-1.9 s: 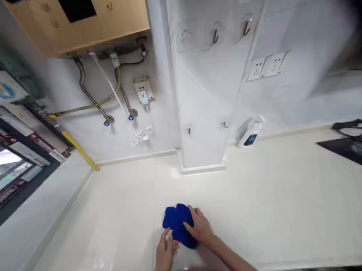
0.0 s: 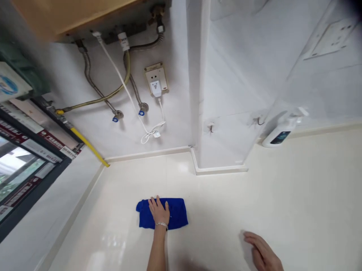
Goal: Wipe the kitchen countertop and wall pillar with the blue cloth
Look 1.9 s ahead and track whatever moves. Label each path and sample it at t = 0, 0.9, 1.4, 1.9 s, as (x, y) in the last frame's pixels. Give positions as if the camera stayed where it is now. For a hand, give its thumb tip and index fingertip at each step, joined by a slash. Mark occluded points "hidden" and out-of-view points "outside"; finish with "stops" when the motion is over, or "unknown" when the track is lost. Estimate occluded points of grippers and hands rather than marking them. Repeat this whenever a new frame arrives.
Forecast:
blue cloth: (162, 213) (166, 194) (186, 170) (183, 163)
left hand: (164, 201)/(158, 195) (175, 191)/(164, 185) (189, 166)/(191, 162) (189, 164)/(190, 160)
right hand: (253, 249)/(246, 242) (273, 258)/(263, 240) unknown

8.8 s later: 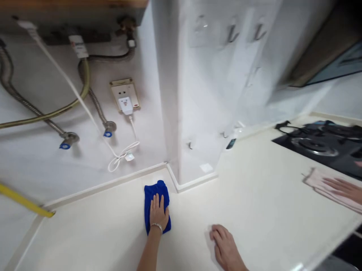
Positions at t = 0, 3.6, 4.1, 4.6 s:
blue cloth: (157, 207) (37, 241) hidden hidden
left hand: (165, 209)/(162, 196) (45, 231)/(41, 221) unknown

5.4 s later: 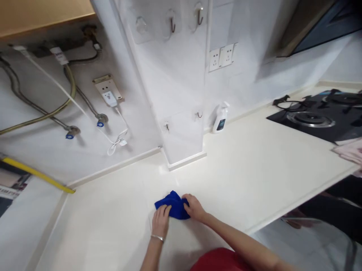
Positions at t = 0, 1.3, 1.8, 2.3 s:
blue cloth: (174, 206) (168, 178) (162, 166) (170, 182)
left hand: (164, 214)/(170, 205) (165, 173)/(164, 165) (160, 159)/(162, 155) (167, 176)/(167, 169)

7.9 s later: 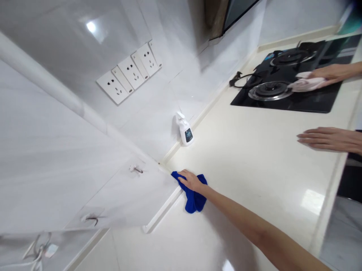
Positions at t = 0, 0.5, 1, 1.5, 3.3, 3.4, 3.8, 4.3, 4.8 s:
blue cloth: (192, 191) (191, 176) (206, 225) outside (218, 254) (218, 254) (221, 252) outside outside
right hand: (177, 177)/(175, 174) (181, 169)/(177, 165) (195, 208)/(186, 197) outside/(141, 270) outside outside (216, 246)/(209, 227) (195, 266)/(180, 253) (211, 242)/(198, 237)

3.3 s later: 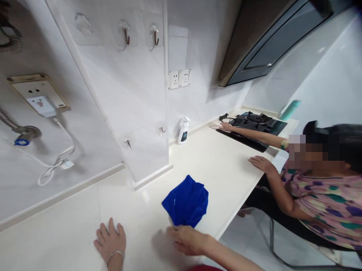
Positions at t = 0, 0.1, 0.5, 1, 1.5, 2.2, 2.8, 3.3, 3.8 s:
blue cloth: (186, 202) (186, 202) (186, 207) (165, 224) (165, 224) (172, 213) (175, 198) (173, 196) (143, 226)
left hand: (118, 224)/(110, 220) (117, 224)/(110, 220) (117, 225)/(110, 220) (156, 204)/(155, 193) (154, 211)/(148, 202) (159, 226)/(162, 212) unknown
right hand: (177, 232)/(170, 229) (175, 234)/(168, 233) (184, 205)/(183, 191) (168, 210)/(160, 200) (182, 197)/(174, 195) (170, 208)/(167, 195) (167, 200)/(163, 188) (165, 187)/(166, 176) (128, 225)/(129, 205)

